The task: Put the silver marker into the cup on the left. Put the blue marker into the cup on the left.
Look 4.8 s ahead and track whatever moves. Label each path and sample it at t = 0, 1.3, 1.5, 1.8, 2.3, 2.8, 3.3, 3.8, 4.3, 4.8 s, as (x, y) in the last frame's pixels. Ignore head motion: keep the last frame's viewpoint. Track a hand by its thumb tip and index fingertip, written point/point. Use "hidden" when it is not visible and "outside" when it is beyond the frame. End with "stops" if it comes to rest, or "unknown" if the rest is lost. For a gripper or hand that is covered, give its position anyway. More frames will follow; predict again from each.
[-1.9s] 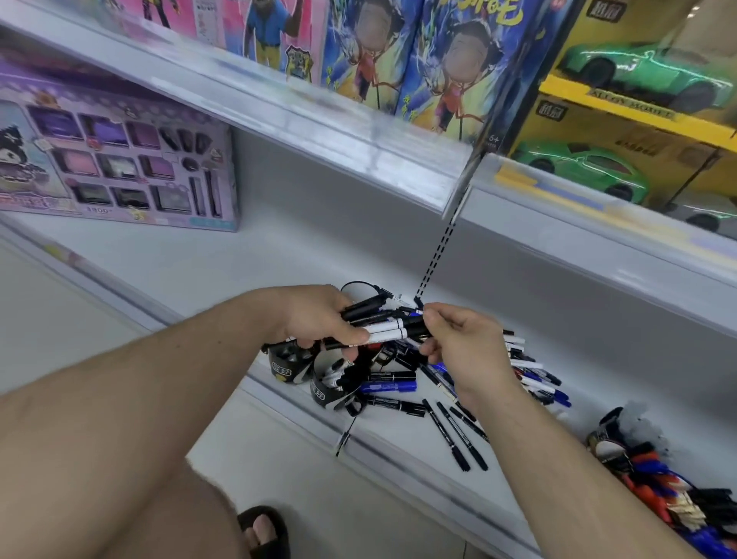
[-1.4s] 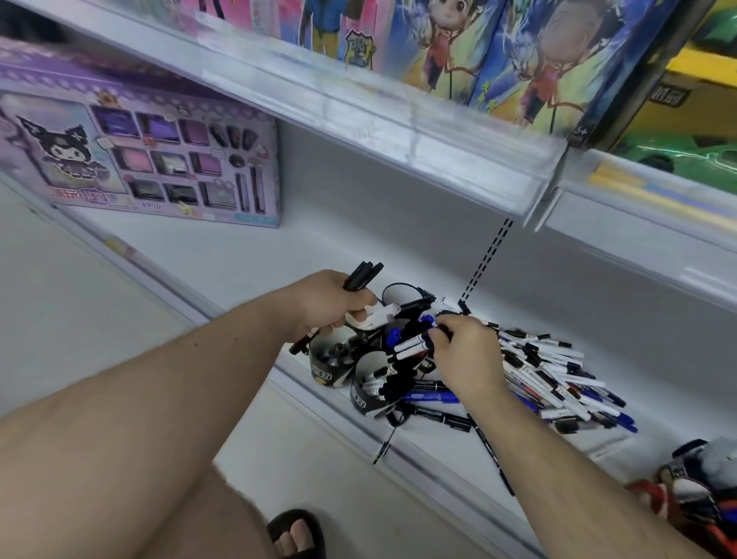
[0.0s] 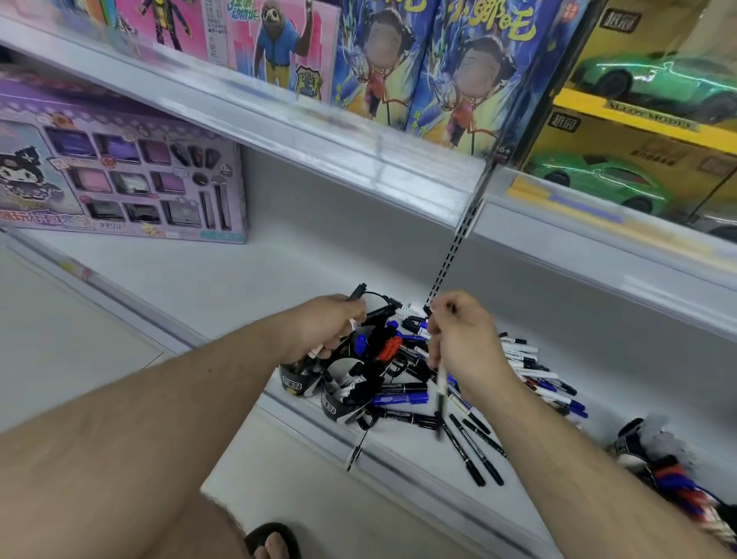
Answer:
black pen with beige label: hidden hidden hidden (421, 378) (511, 372) (649, 385) outside outside hidden hidden
pair of thin black pens: (472, 449) (472, 449) (472, 449) (472, 449) (472, 449) (472, 449) (472, 449) (472, 449) (472, 449) (459, 440)
left hand: (363, 307)/(362, 326) (333, 327)/(341, 332) (338, 340)/(346, 342) (404, 367)/(408, 375) (513, 383)/(521, 379) (637, 399)/(635, 404) (661, 432)/(653, 432) (674, 447)/(674, 448) (602, 421)/(600, 424) (483, 352)/(485, 354)
right hand: (436, 306)/(425, 308) (341, 373)/(338, 374) (360, 358)/(364, 359) (427, 326)/(407, 326) (569, 347)/(554, 360) (719, 408)/(715, 409) outside outside outside/(720, 455) (456, 450)/(502, 437)

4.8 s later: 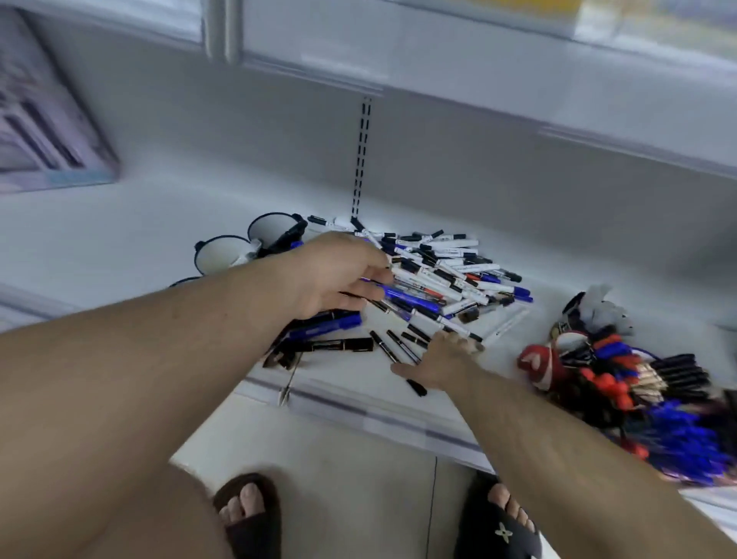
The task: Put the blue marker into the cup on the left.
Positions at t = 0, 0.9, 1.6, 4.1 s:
thick blue marker: (326, 327) hidden (314, 331) (361, 270)
bunch of thick black markers: (339, 345) hidden (312, 345) (372, 302)
left hand: (385, 260)/(390, 261) (347, 258)/(353, 292) (289, 257)/(274, 267) (381, 302)/(394, 295)
right hand: (392, 368)/(443, 341) (328, 280)/(310, 276) (319, 354)/(336, 307) (458, 332)/(458, 326)

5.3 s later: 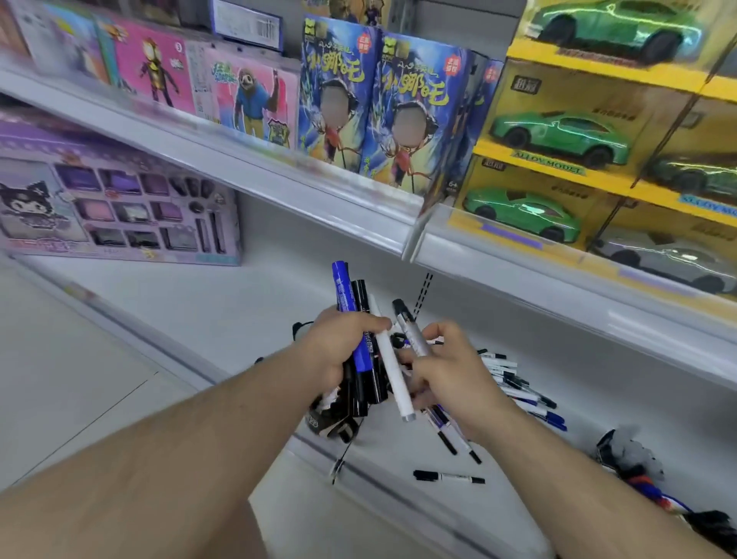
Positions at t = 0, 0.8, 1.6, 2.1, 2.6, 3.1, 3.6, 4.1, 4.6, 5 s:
thick blue marker: (350, 315) (240, 282) (262, 287) (297, 301) (359, 344) (276, 312) (251, 312) (264, 292) (295, 301) (326, 323)
silver marker: (412, 331) (307, 338) hidden hidden hidden hidden hidden hidden hidden hidden
thick white marker: (391, 363) (255, 326) (291, 321) (371, 337) (432, 368) (370, 324) hidden hidden hidden hidden
bunch of thick black markers: (368, 352) (248, 318) (279, 316) (317, 333) (353, 383) (280, 351) (258, 347) (288, 323) (341, 320) (376, 342)
left hand: (388, 329)/(380, 327) (273, 299)/(256, 290) (300, 296)/(301, 294) (341, 313)/(335, 311) (377, 376)/(377, 361) (299, 334)/(293, 324) (275, 334)/(267, 321) (303, 299)/(292, 288) (331, 292)/(351, 292) (364, 327)/(357, 329)
right hand: (414, 376)/(418, 342) (318, 327)/(320, 314) (332, 325)/(315, 345) (403, 339)/(402, 337) (481, 359)/(480, 351) (402, 319)/(402, 310) (336, 330)/(329, 331) (327, 319)/(316, 331) (351, 346)/(341, 342) (387, 360)/(379, 357)

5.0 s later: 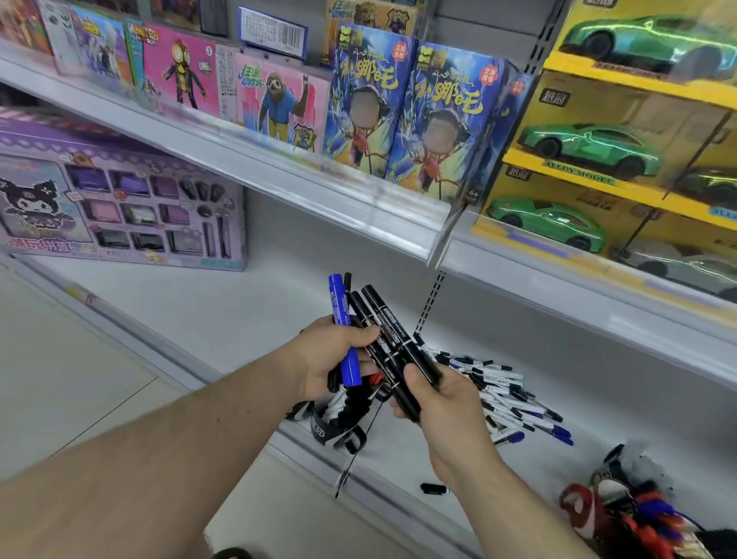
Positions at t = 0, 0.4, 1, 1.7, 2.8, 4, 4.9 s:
thick blue marker: (343, 328) (302, 313) (337, 368) (302, 328) (305, 312) (307, 289) (349, 342)
bunch of thick black markers: (394, 349) (414, 359) (407, 388) (415, 338) (360, 342) hidden hidden
pair of thin black pens: hidden hidden hidden hidden hidden (330, 330) (382, 319)
thin black pen: hidden hidden hidden hidden hidden (305, 258) (361, 310)
left hand: (382, 334)/(373, 336) (330, 308)/(322, 317) (371, 369)/(375, 368) (323, 339)/(319, 330) (331, 313)/(323, 313) (330, 303)/(344, 268) (372, 369)/(407, 326)
right hand: (406, 367)/(398, 364) (443, 373)/(436, 358) (436, 377)/(422, 366) (435, 329)/(429, 322) (362, 332)/(369, 336) (353, 338)/(327, 358) (378, 349)/(364, 359)

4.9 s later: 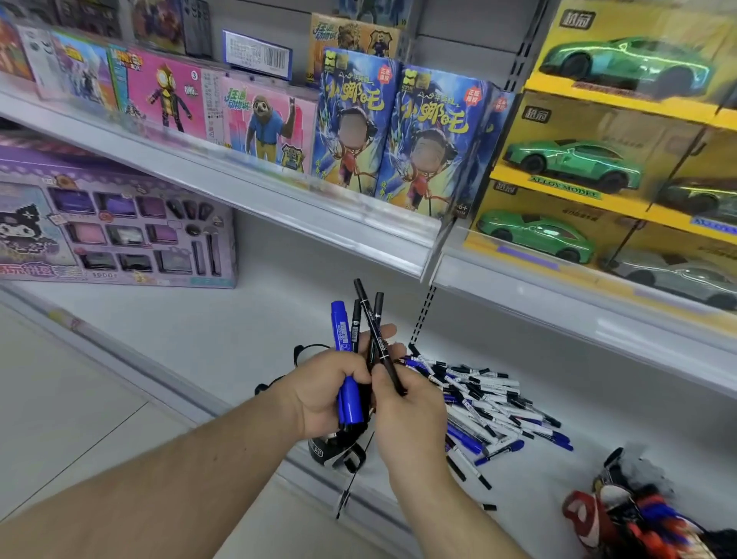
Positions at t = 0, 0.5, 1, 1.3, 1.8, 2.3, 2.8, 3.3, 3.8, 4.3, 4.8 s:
thick blue marker: (346, 362) (339, 360) (430, 393) (518, 411) (571, 442) (572, 441) (582, 430) (576, 426) (580, 450) (557, 422) (477, 394)
pair of thin black pens: (378, 337) (391, 363) (502, 444) (574, 452) (672, 477) (660, 507) hidden hidden hidden hidden hidden
thin black pen: (356, 328) (349, 341) (429, 379) (509, 405) (545, 420) (576, 433) (584, 438) (614, 439) hidden hidden hidden
left hand: (370, 389)/(403, 343) (362, 386)/(387, 345) (450, 411)/(464, 402) (546, 435)/(542, 431) (588, 471)/(583, 460) (574, 468)/(595, 463) (603, 435)/(615, 439) (598, 423)/(597, 430) (583, 435)/(589, 459) (548, 420)/(557, 406) (455, 403)/(456, 383)
right hand: (375, 367)/(361, 378) (391, 389)/(378, 405) (529, 461)/(550, 490) (620, 456)/(604, 463) outside/(726, 469) (679, 500)/(658, 495) (641, 453)/(635, 457) (642, 451)/(645, 449) (665, 493)/(668, 497) (576, 421)/(575, 439) (499, 404)/(489, 405)

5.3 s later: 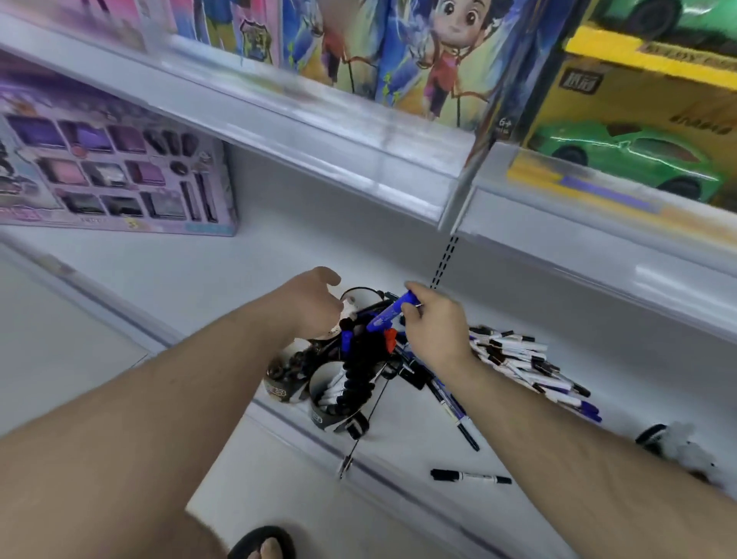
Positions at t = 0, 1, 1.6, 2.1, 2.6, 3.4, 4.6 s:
thick blue marker: (391, 311) (380, 326) hidden hidden hidden hidden hidden
white pen with black cap: (470, 477) (462, 476) (429, 381) (403, 355) (420, 354) hidden hidden
bunch of blue and grey markers: hidden (470, 397) (470, 397) (456, 390) (450, 418) (470, 381) (451, 360)
left hand: (330, 309)/(337, 281) (350, 336)/(383, 323) (425, 406)/(425, 385) (403, 372)/(409, 353) (408, 380)/(423, 376) (482, 400)/(458, 393) (494, 353)/(489, 364)
right hand: (410, 303)/(405, 283) (471, 473)/(461, 463) (415, 400)/(412, 392) (436, 415)/(479, 376) (445, 439)/(459, 426) (449, 352)/(422, 360) (494, 329)/(450, 334)

